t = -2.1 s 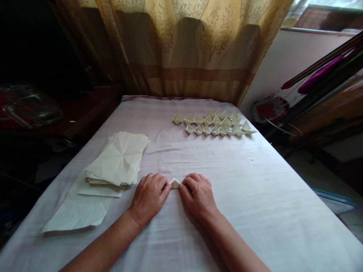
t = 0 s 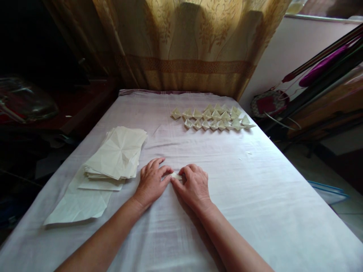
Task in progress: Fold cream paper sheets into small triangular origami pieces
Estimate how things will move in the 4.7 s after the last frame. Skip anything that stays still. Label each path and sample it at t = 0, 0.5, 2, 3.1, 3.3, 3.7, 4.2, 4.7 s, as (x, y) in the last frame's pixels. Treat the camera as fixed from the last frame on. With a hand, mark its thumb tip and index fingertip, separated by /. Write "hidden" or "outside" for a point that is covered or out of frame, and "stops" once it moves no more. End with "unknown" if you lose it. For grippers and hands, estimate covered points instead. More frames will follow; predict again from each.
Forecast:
small folded cream origami boat: (176, 176) (174, 176) (169, 175) (170, 175) (169, 173) (172, 168) (168, 169) (169, 169)
left hand: (169, 176)/(171, 174) (168, 178)/(172, 173) (163, 178)/(167, 169) (167, 179)/(171, 171) (168, 175)/(171, 170) (166, 170)/(165, 164) (167, 170)/(168, 166) (167, 170)/(170, 167)
right hand: (173, 177)/(180, 175) (175, 177)/(179, 175) (171, 167)/(175, 171) (177, 177)/(174, 173) (177, 175)/(174, 174) (181, 172)/(177, 173) (173, 174)/(169, 176) (171, 174)/(170, 173)

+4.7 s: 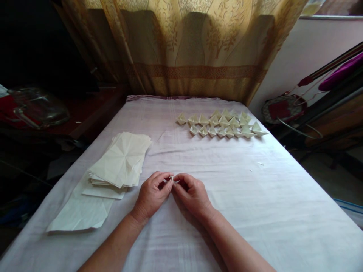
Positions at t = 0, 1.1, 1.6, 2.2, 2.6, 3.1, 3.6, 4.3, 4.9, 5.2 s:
left hand: (170, 180)/(173, 176) (167, 186)/(174, 184) (168, 188)/(175, 186) (170, 186)/(175, 185) (167, 195)/(178, 185) (169, 200)/(179, 188) (167, 199)/(179, 188) (169, 201)/(178, 188) (170, 203)/(176, 192) (167, 200)/(176, 192)
right hand: (174, 184)/(173, 183) (182, 185)/(175, 183) (180, 186)/(175, 188) (182, 187)/(175, 184) (183, 187)/(176, 182) (182, 185)/(175, 179) (181, 186)/(175, 181) (184, 193)/(177, 184) (183, 192)/(177, 183) (180, 194)/(175, 190)

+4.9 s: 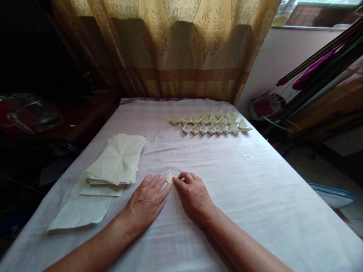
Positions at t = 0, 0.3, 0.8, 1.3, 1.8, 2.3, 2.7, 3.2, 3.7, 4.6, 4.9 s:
small folded cream origami boat: (171, 178) (171, 178) (171, 175) (174, 170) (175, 163) (175, 165) (174, 167) (175, 165) (175, 163) (174, 158) (176, 162)
left hand: (166, 197)/(171, 186) (164, 194)/(171, 186) (169, 180)/(167, 175) (175, 172)/(173, 168) (174, 161)/(174, 163) (174, 162)/(174, 165) (174, 162)/(175, 168) (173, 161)/(174, 167) (172, 159)/(173, 165) (166, 155)/(167, 158) (167, 161)/(170, 159)
right hand: (178, 186)/(172, 178) (175, 188)/(170, 184) (176, 187)/(170, 184) (178, 172)/(173, 170) (177, 161)/(175, 163) (177, 162)/(175, 166) (177, 164)/(176, 166) (177, 162)/(177, 166) (178, 161)/(178, 164) (184, 157)/(184, 161) (185, 160)/(182, 161)

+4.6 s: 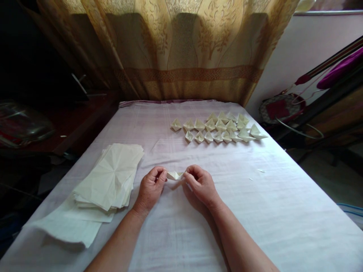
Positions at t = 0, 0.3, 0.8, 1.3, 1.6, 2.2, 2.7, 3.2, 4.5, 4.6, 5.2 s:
small folded cream origami boat: (175, 176) (176, 181) (178, 180) (179, 182) (178, 183) (176, 184) (176, 184) (175, 183) stops
left hand: (165, 173)/(166, 176) (166, 180)/(170, 176) (175, 185)/(177, 184) (176, 184)/(174, 187) (173, 182)/(172, 187) (174, 188)/(174, 188) (175, 186)/(173, 189) (172, 183)/(170, 184) (167, 186)/(168, 184) (167, 186)/(167, 184) (161, 185)/(164, 176)
right hand: (186, 174)/(187, 179) (187, 177)/(184, 178) (186, 177)/(183, 178) (188, 178)/(186, 181) (188, 179)/(186, 183) (181, 185)/(179, 184) (181, 185)/(180, 186) (180, 184)/(180, 185) (184, 181)/(184, 181) stops

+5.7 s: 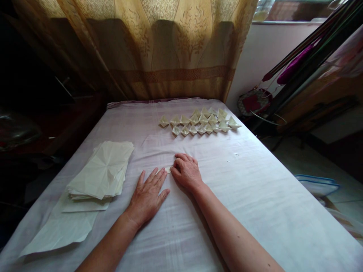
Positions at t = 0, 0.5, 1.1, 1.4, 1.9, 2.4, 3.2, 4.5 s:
small folded cream origami boat: (167, 170) (163, 171) (163, 172) (162, 173) (167, 175) (163, 173) (165, 175) (165, 136)
left hand: (167, 189)/(168, 173) (160, 190)/(162, 175) (158, 186)/(162, 175) (159, 176)/(160, 171) (160, 176)/(164, 175) (165, 179)/(167, 177) (160, 180)/(166, 181) (148, 170)/(146, 156)
right hand: (173, 167)/(173, 168) (169, 173)/(164, 166) (173, 182)/(172, 167) (176, 178)/(174, 164) (173, 173)/(169, 175) (170, 173)/(166, 171) (171, 171)/(169, 174) (166, 140)/(168, 142)

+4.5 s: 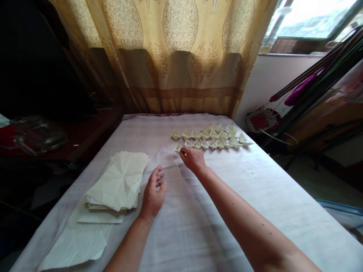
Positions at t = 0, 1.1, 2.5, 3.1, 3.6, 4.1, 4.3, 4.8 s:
left hand: (162, 183)/(161, 168) (163, 183)/(164, 169) (138, 182)/(133, 173) (136, 180)/(131, 173) (133, 179)/(131, 175) (124, 177)/(125, 180) (125, 178)/(124, 180) (128, 176)/(123, 180)
right hand: (180, 153)/(181, 154) (181, 165)/(180, 165) (188, 181)/(184, 181) stops

